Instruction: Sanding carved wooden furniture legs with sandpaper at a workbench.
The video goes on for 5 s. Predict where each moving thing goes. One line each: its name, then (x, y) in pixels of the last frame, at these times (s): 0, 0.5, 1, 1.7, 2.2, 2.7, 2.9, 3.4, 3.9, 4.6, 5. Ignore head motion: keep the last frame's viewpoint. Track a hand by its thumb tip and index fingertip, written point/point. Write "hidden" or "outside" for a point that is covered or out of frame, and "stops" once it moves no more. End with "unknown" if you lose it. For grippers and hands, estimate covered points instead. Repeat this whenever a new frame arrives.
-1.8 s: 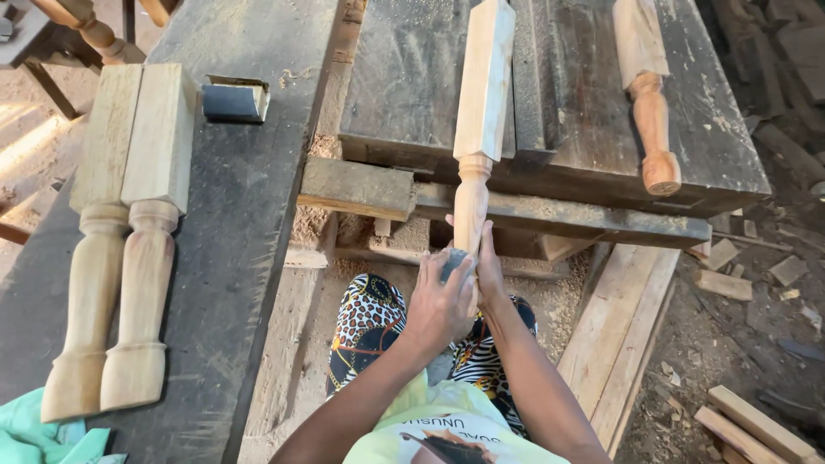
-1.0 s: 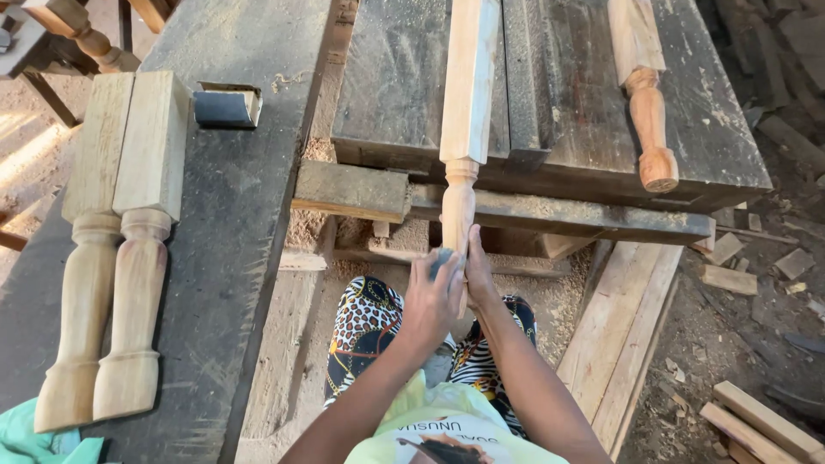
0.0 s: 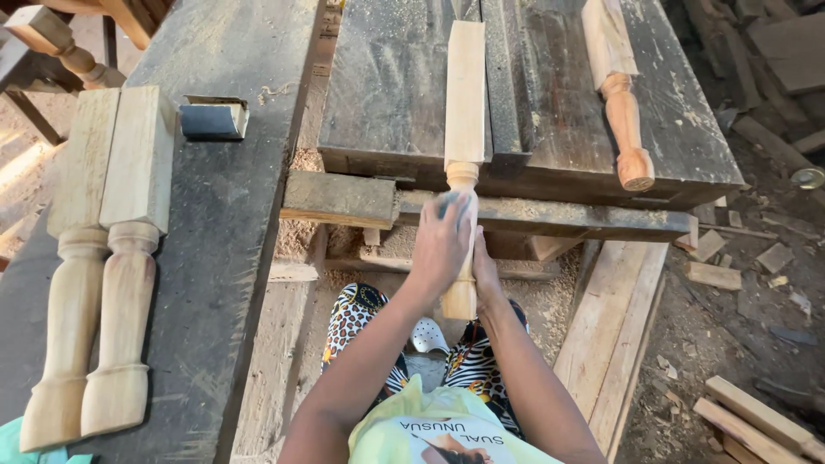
pale carved wooden furniture leg: (462, 174) (458, 172) (454, 177) (457, 175) (445, 163) (447, 162) (438, 157) (444, 158) (395, 34) (406, 159) (392, 231)
small folded gray sandpaper piece: (450, 202) (447, 195) (415, 287) (390, 268) (377, 250) (366, 248) (361, 242) (352, 261) (236, 245) (277, 224) (340, 228)
left hand: (466, 219)/(461, 196) (466, 205)/(462, 184) (425, 288)/(425, 270) (389, 271)/(394, 254) (370, 257)/(378, 243) (357, 247)/(369, 236) (350, 243)/(362, 231) (346, 257)/(356, 245) (203, 250)/(221, 222) (282, 218)/(284, 195) (351, 220)/(353, 204)
right hand: (481, 231)/(451, 229) (475, 229)/(444, 234) (465, 236)/(432, 245) (428, 261)/(420, 232) (439, 209)/(429, 171) (436, 213)/(428, 163) (444, 191)/(421, 156) (472, 161)/(435, 125) (416, 85)/(417, 33) (400, 180)/(399, 174) (384, 248)/(385, 245)

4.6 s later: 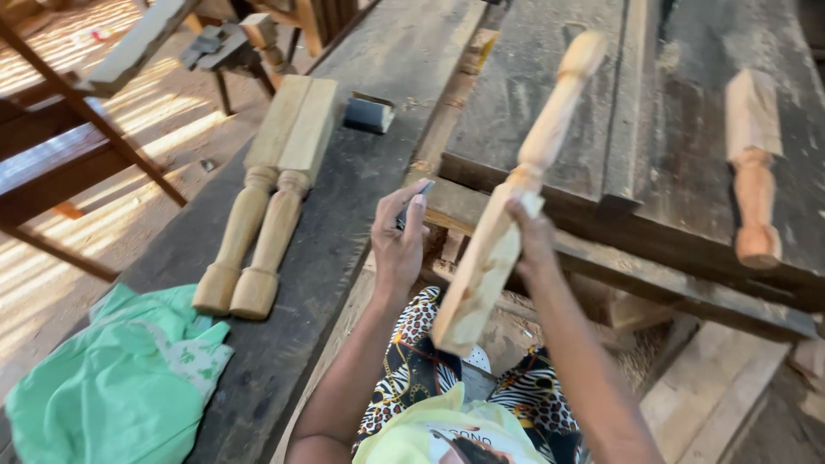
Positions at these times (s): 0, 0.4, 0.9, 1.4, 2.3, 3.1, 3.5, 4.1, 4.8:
pale carved wooden furniture leg: (521, 186) (487, 248) (482, 257) stops
small folded gray sandpaper piece: (412, 204) (456, 224) (500, 227) (521, 186) (513, 195) (501, 215) (508, 198) (505, 209) (503, 215)
left hand: (419, 199)/(425, 183) (467, 219)/(472, 207) (513, 239)/(513, 220) (532, 201)/(532, 184) (525, 208)/(523, 190) (515, 227)/(512, 210) (521, 211)/(517, 191) (518, 223)/(517, 204) (515, 227)/(517, 206)
right hand: (511, 202)/(509, 198) (476, 260)/(476, 259) (471, 276)/(495, 264) (456, 275)/(509, 263) (458, 276)/(501, 260) (456, 282)/(498, 258) (466, 274)/(502, 254) stops

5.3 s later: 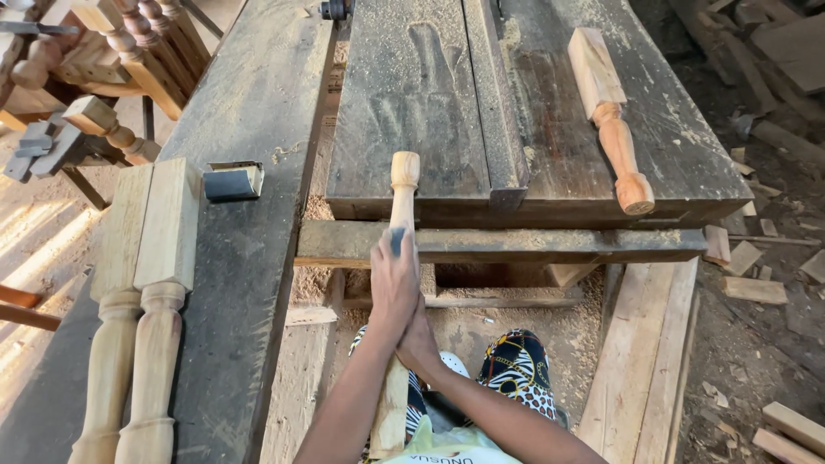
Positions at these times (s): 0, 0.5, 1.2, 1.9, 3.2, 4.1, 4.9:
small folded gray sandpaper piece: (397, 240) (399, 215) (396, 251) (394, 255) (392, 234) (398, 244) (404, 198)
left hand: (412, 253)/(403, 236) (415, 225)/(408, 209) (409, 264)/(404, 242) (406, 267)/(403, 244) (409, 244)/(399, 224) (414, 258)/(407, 235) (419, 210)/(410, 189)
right hand: (385, 321)/(419, 286) (375, 320)/(416, 285) (382, 322)/(416, 284) (380, 324)/(412, 284) (388, 312)/(391, 296) (395, 309)/(400, 280) (392, 313)/(393, 289)

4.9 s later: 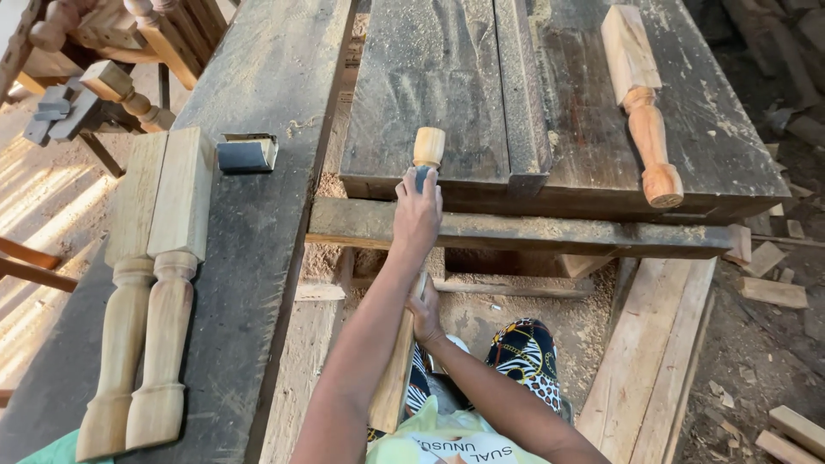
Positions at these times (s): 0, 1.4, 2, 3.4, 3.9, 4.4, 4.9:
small folded gray sandpaper piece: (423, 178) (414, 228) (414, 221) (422, 179) (420, 183) (419, 215) (414, 216)
left hand: (438, 191)/(429, 169) (424, 243)/(419, 221) (424, 228)/(418, 207) (437, 193)/(432, 170) (436, 197)/(431, 177) (428, 233)/(425, 207) (426, 230)/(422, 206)
right hand: (404, 293)/(407, 270) (408, 290)/(412, 264) (405, 295)/(407, 269) (407, 289)/(407, 271) (404, 291)/(407, 271) (408, 290)/(409, 268) (420, 283)/(414, 265)

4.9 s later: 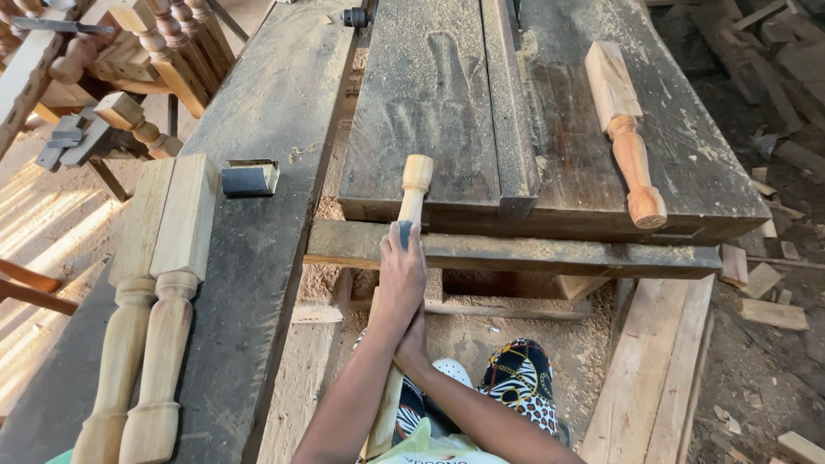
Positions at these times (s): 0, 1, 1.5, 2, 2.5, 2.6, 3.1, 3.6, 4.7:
small folded gray sandpaper piece: (405, 233) (399, 228) (398, 232) (408, 197) (403, 233) (400, 233) (415, 191) stops
left hand: (416, 246)/(412, 223) (416, 240)/(409, 220) (412, 244)/(404, 224) (424, 211)/(416, 191) (420, 248)/(412, 225) (419, 247)/(411, 225) (427, 204)/(418, 184) stops
right hand: (411, 299)/(406, 282) (376, 313)/(402, 292) (381, 315)/(403, 292) (396, 316)/(395, 300) (425, 288)/(392, 281) stops

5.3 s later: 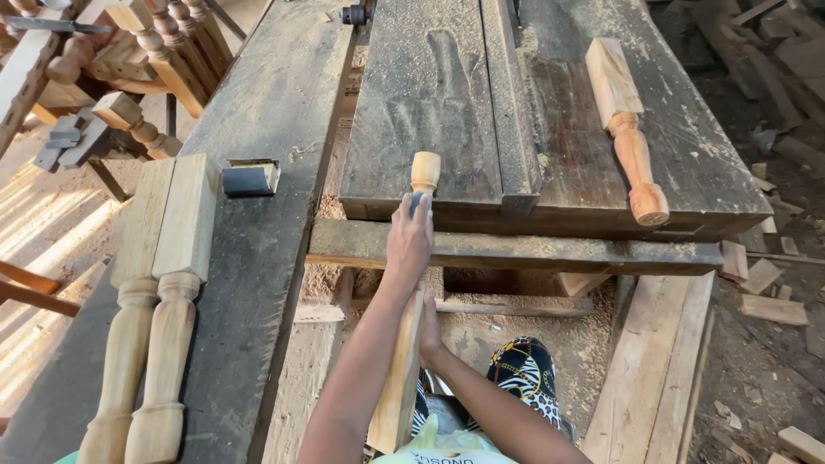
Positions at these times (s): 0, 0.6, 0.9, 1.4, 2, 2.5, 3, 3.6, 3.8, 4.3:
small folded gray sandpaper piece: (416, 202) (413, 220) (414, 200) (415, 201) (417, 203) (417, 209) (414, 228) (417, 200) (410, 219) (412, 227)
left hand: (428, 219)/(421, 195) (426, 235)/(419, 212) (426, 218)/(419, 196) (422, 213)/(412, 195) (427, 216)/(419, 194) (429, 224)/(425, 202) (425, 240)/(420, 218) (431, 213)/(422, 192) (424, 234)/(417, 213) (426, 244)/(418, 218)
right hand: (431, 294)/(397, 291) (431, 294)/(396, 292) (429, 294)/(395, 293) (430, 293)/(393, 292) (430, 294)/(394, 292) (431, 293)/(397, 289) (431, 296)/(400, 293) (423, 292)/(399, 286) (429, 287)/(400, 277) (428, 281)/(398, 273)

